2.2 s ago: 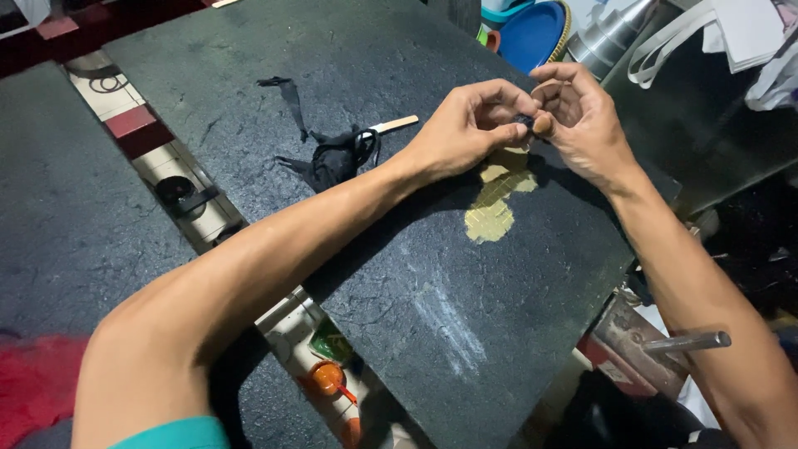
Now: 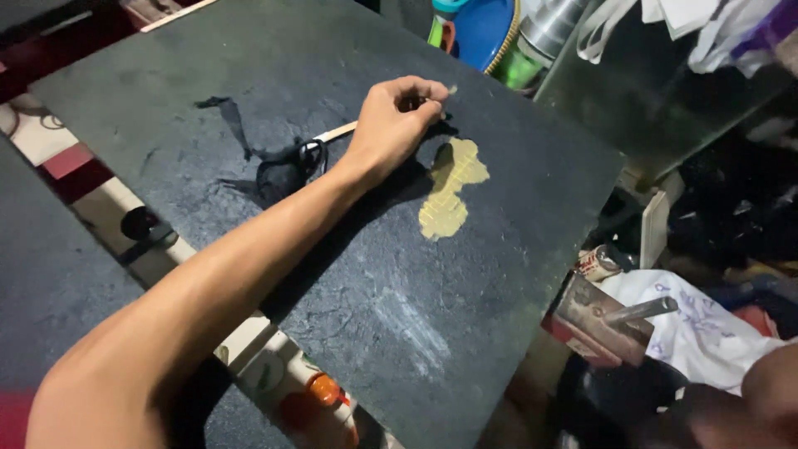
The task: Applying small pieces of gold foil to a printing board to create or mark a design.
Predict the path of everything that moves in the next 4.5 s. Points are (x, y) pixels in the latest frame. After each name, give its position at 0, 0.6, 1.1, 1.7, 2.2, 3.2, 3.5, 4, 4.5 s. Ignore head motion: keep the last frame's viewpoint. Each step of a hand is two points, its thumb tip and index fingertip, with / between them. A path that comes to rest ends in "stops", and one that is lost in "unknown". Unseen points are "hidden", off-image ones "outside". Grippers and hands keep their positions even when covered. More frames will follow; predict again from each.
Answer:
left hand: (436, 105)/(447, 100) (422, 87)/(433, 79) (439, 99)/(448, 97) (441, 101)/(448, 99) (441, 101)/(448, 99) (440, 101)/(448, 98) (441, 101)/(448, 97) (441, 102)/(448, 99) (441, 115)/(448, 100)
right hand: (533, 313)/(542, 230) (445, 150)/(455, 137) (456, 129)/(475, 138) (475, 99)/(471, 138) (461, 131)/(477, 140) (470, 124)/(482, 143) (476, 124)/(487, 138) (460, 130)/(478, 144) (468, 126)/(486, 145)

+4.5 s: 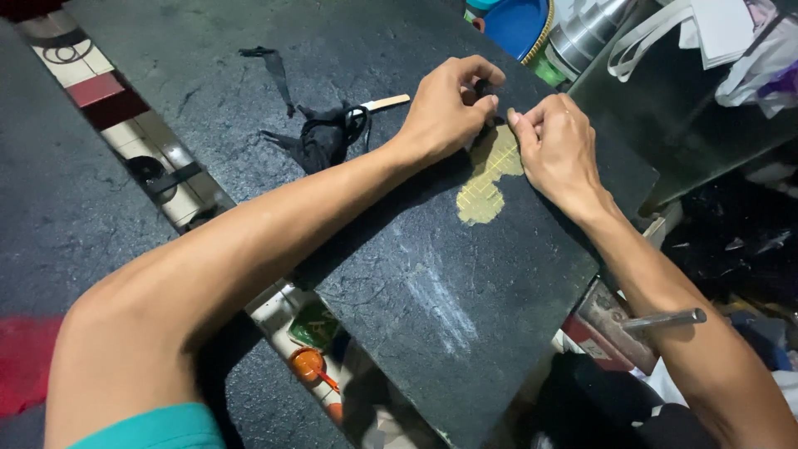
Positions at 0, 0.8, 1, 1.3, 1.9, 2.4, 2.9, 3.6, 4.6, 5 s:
small dark wad of peeled film: (481, 87) (471, 80) (470, 79) (471, 79) (471, 79) (484, 87) (484, 85) (480, 85) (507, 100) (518, 107)
left hand: (494, 97)/(502, 83) (495, 74)/(499, 75) (494, 74)/(499, 75) (495, 74)/(499, 74) (493, 75)/(498, 71) (485, 92)/(495, 74) (492, 91)/(499, 74) (493, 82)/(501, 74) (509, 108)/(522, 78) (516, 121)/(530, 97)
right hand: (514, 114)/(528, 135) (522, 112)/(532, 131) (521, 112)/(532, 131) (513, 103)/(533, 139) (520, 114)/(532, 140) (523, 112)/(533, 138) (524, 112)/(537, 136) (528, 109)/(541, 135) (545, 93)/(561, 99) (534, 112)/(562, 87)

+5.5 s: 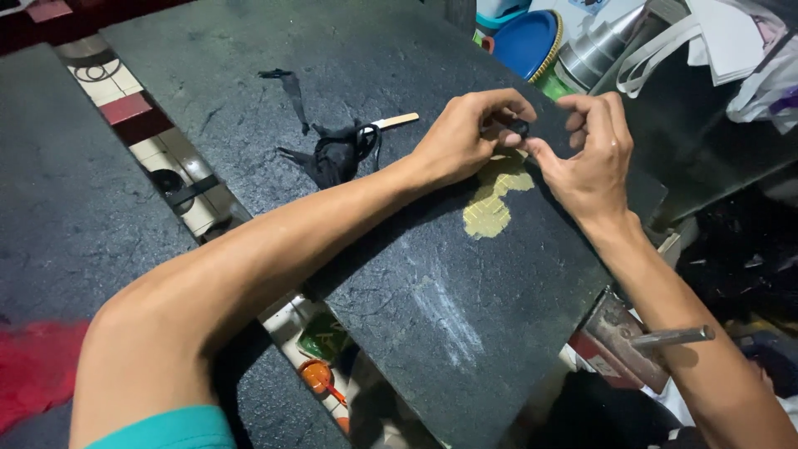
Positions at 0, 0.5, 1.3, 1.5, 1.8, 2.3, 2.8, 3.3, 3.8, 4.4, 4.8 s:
small dark wad of peeled film: (519, 128) (497, 124) (519, 122) (520, 123) (519, 123) (520, 124) (506, 114) (494, 107) (488, 104) stops
left hand: (522, 135)/(537, 115) (526, 146)/(530, 124) (528, 134)/(530, 101) (530, 136)/(533, 101) (526, 141)/(536, 102) (515, 146)/(536, 99) (514, 125)/(525, 99) (502, 94)/(518, 97) (511, 108)/(512, 98) stops
right hand: (528, 134)/(562, 101) (517, 143)/(571, 89) (552, 127)/(554, 101) (541, 129)/(553, 98) (540, 133)/(558, 93) (534, 140)/(552, 99) (550, 125)/(556, 115) (528, 139)/(521, 128) (529, 149)/(525, 145) (536, 139)/(531, 154) (537, 142)/(538, 157)

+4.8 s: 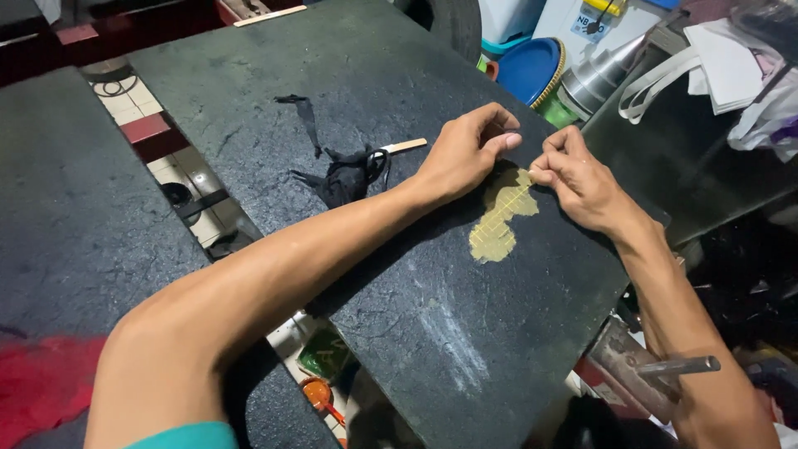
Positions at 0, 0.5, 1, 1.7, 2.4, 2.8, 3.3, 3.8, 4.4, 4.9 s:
small dark wad of peeled film: (494, 132) (496, 136) (496, 136) (517, 146) (521, 151) (524, 156) (524, 155) (521, 150) (528, 150) (529, 148)
left hand: (517, 137)/(518, 126) (522, 139)/(522, 131) (522, 140)/(521, 133) (524, 154)/(527, 133) (522, 159)/(530, 136) (523, 161)/(535, 140) (529, 163)/(534, 142) (523, 153)/(530, 140) (523, 152)/(545, 127) (521, 155)/(552, 122)
right hand: (543, 169)/(544, 183) (540, 178)/(532, 163) (537, 170)/(534, 176) (556, 160)/(538, 165) (541, 168)/(537, 157) (544, 165)/(534, 154) (542, 167)/(533, 156) (539, 158)/(529, 144) (538, 156)/(534, 139) (532, 162)/(538, 139)

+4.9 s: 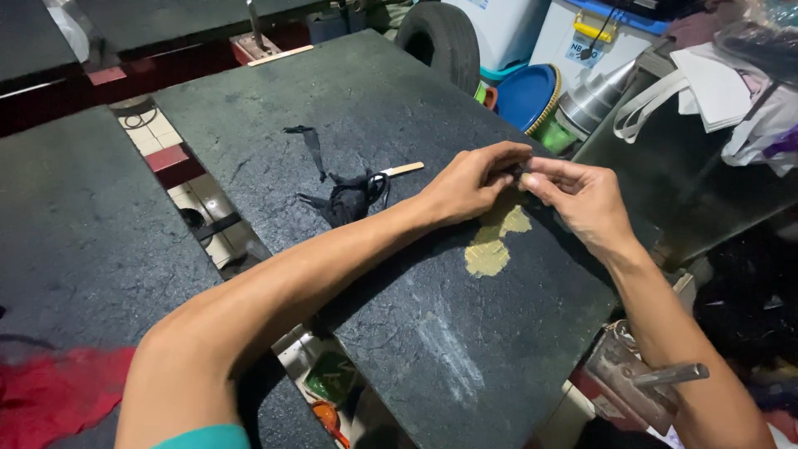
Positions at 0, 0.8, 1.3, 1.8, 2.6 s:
small dark wad of peeled film: (517, 168) (499, 157) hidden hidden hidden
left hand: (510, 175)/(537, 144) (491, 143)/(507, 134) (511, 149)/(513, 151) (496, 165)/(515, 149) (501, 164)/(511, 156)
right hand: (521, 181)/(525, 160) (518, 189)/(523, 176) (521, 183)/(532, 187) stops

